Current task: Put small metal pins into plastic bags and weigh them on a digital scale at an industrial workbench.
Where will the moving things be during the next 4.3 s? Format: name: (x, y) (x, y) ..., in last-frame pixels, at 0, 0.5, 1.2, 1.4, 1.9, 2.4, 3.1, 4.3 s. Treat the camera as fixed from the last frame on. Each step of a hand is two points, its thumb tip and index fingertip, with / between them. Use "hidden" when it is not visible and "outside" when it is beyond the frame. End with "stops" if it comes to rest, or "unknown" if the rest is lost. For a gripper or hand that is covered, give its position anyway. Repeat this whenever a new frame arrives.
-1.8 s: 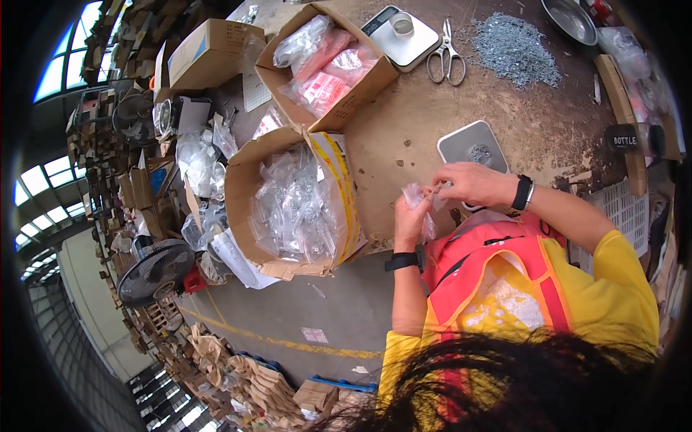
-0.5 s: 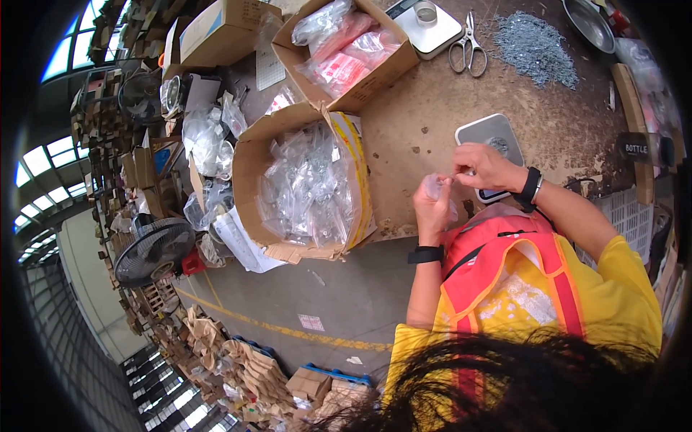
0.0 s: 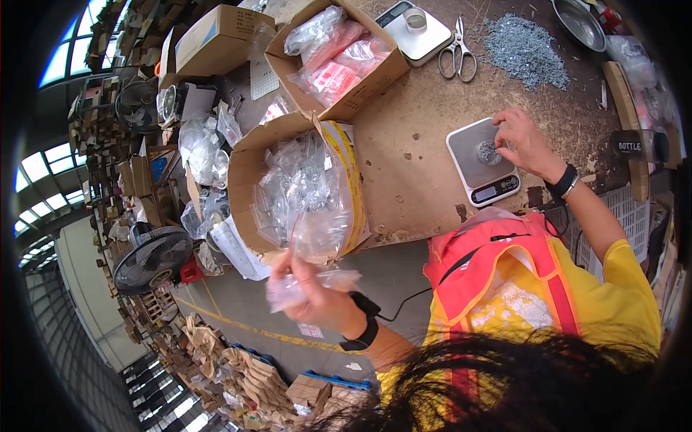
bundle of clear plastic bags: (306, 288) (415, 209) (428, 193) (422, 199) (430, 196) (437, 191) (422, 191) (418, 200)
small clear cup for metal pins: (489, 152) (489, 152) (489, 152) (489, 152) hidden hidden (482, 163) (518, 106)
small clear zip bag: hidden hidden (454, 178) (460, 153) (462, 171) (455, 164) (424, 168) (428, 181)
left hand: (292, 259)/(290, 255) (412, 182)/(412, 181) (423, 171)/(425, 164) (410, 173)/(412, 165) (445, 177)/(442, 173) (460, 183)/(456, 181) (426, 182)/(422, 179) (423, 184)/(424, 180)
right hand: (503, 148)/(506, 144) (509, 140)/(506, 132) (467, 173)/(472, 170) (480, 144)/(480, 147) (473, 170)/(468, 153) (459, 175)/(468, 172) (484, 173)/(481, 144) (508, 111)/(525, 108)

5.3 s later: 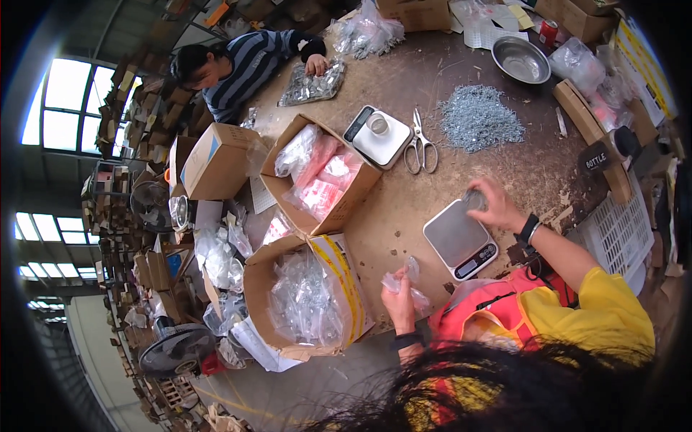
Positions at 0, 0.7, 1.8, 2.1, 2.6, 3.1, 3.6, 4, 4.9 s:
small clear cup for metal pins: (474, 200) (458, 228) stops
left hand: (405, 276)/(406, 271) (402, 288)/(404, 282) (407, 282)/(410, 283) (407, 280)/(408, 281) (409, 279)/(410, 280) (410, 279)/(411, 279) (411, 280)/(412, 280) (418, 275)/(416, 271) (419, 268)/(416, 268)
right hand: (474, 213)/(473, 188) (482, 143)/(485, 134) (468, 215)/(469, 212) (479, 168)/(480, 164) (470, 225)/(470, 219) (461, 229)/(461, 224) (470, 188)/(465, 182) (434, 270)/(425, 266) (428, 257)/(421, 248)

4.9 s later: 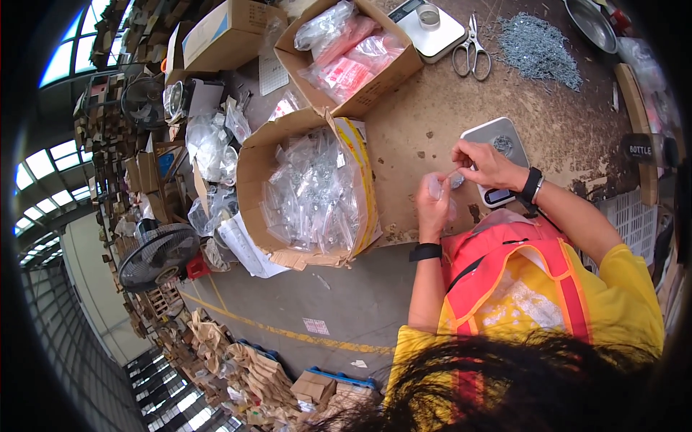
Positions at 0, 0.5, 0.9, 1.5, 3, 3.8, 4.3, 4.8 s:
bundle of clear plastic bags: (438, 192) (439, 193) (425, 202) (433, 219) (440, 189) (448, 193) (444, 188) (436, 193)
small clear zip bag: hidden hidden hidden hidden hidden (472, 165) (471, 180) (482, 168)
left hand: (447, 179)/(445, 178) (451, 181)/(451, 180) (436, 185)/(435, 185) (439, 194)/(434, 193) (437, 167)/(435, 157) (449, 171)/(447, 163) (453, 164)/(448, 158) (448, 170)/(441, 161)
right hand: (464, 169)/(459, 156) (460, 177)/(460, 170) (490, 141)/(492, 137) (550, 112)/(553, 110) (470, 171)/(475, 171) (481, 155)/(482, 149) (475, 161)/(478, 165) (497, 149)/(494, 155)

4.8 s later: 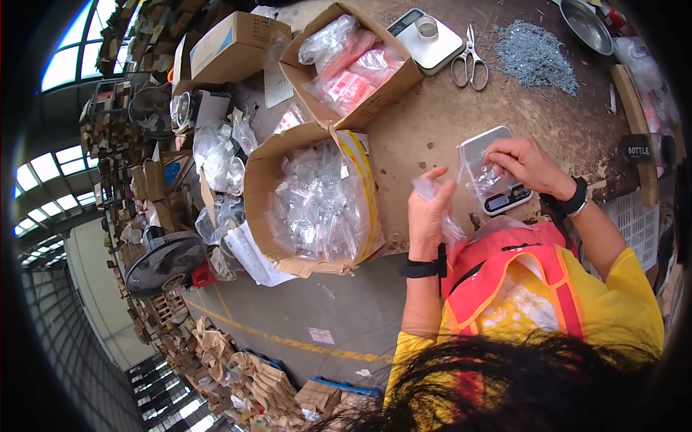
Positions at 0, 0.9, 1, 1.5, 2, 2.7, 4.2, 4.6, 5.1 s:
bundle of clear plastic bags: (435, 201) (459, 196) (457, 201) (430, 194) (454, 192) (452, 206) (429, 209) (430, 208) (419, 218)
small clear cup for metal pins: (500, 151) (500, 151) (500, 151) (500, 156) (479, 193) (469, 175) (560, 109) (516, 141) (497, 154)
small clear zip bag: (479, 176) (469, 184) (466, 185) (433, 180) (462, 176) (459, 192) (438, 190) (440, 188) (433, 197)
left hand: (446, 178)/(439, 170) (471, 181)/(467, 185) (474, 186)/(470, 189) (441, 181)/(433, 187) (456, 183)/(452, 182) (462, 194)/(463, 192) (431, 189)/(433, 184) (432, 190)/(433, 184) (421, 199)/(425, 195)
right hand: (493, 157)/(490, 162) (469, 177)/(475, 177) (472, 175)/(480, 175) (503, 175)/(500, 135) (479, 208)/(473, 174) (457, 189)/(484, 170) (554, 111)/(563, 96) (517, 150)/(518, 123) (536, 85)/(550, 73)

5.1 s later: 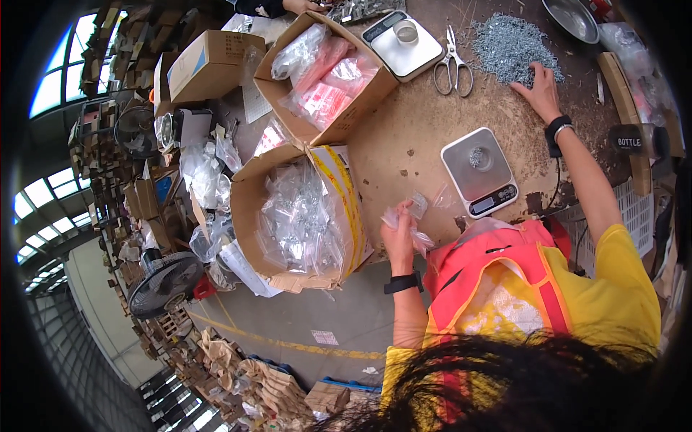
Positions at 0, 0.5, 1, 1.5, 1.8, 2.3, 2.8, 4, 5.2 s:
bundle of clear plastic bags: (404, 228) (406, 228) (411, 222) (412, 220) (412, 219) (409, 216) (415, 212) (423, 207) (437, 202)
small clear zip bag: (417, 205) (417, 206) (423, 205) (427, 205) (428, 206) (426, 197) (429, 197) (434, 198) hidden
left hand: (405, 209)/(409, 204) (407, 208)/(410, 203) (413, 204)/(417, 199) (415, 204)/(418, 205) (421, 204)/(421, 202) (414, 201)/(414, 198) (418, 195)/(421, 194) (428, 204)/(427, 196) (443, 201)/(432, 197)
right hand: (518, 81)/(532, 67) (527, 97)/(527, 95) (493, 156)/(491, 151) (497, 135)/(488, 127) (441, 200)/(432, 198) (438, 187)/(432, 179) (436, 187)/(428, 174) (436, 197)/(435, 183) (532, 81)/(535, 79)

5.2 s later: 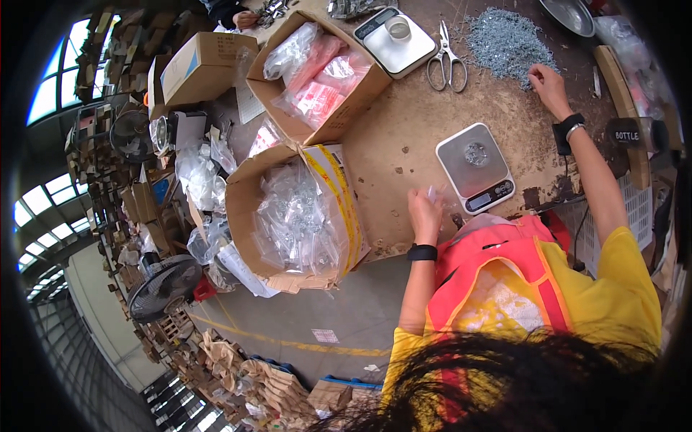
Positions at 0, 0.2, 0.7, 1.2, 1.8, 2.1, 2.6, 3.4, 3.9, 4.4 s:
bundle of clear plastic bags: (435, 198) (420, 211) (393, 226) (396, 225) (397, 222) (401, 215) (421, 204) (406, 210) (403, 219) (396, 225)
small clear zip bag: (447, 202) (434, 206) (407, 213) (415, 208) (417, 205) (421, 205) (436, 182) (417, 193) (412, 195) (399, 190)
left hand: (440, 197)/(429, 192) (429, 202)/(422, 200) (396, 207)/(394, 207) (399, 206)/(397, 204) (401, 205)/(400, 203) (409, 198)/(407, 195) (433, 192)/(428, 193) (413, 197)/(409, 197) (403, 203)/(400, 201) (395, 207)/(392, 204)
right hand: (530, 76)/(532, 75) (511, 113)/(511, 113) (488, 147)/(488, 142) (488, 149)/(488, 145) (488, 145)/(490, 141) (486, 125)/(484, 106) (447, 169)/(449, 159) (484, 153)/(484, 148) (515, 120)/(513, 106) (508, 150)/(508, 137)

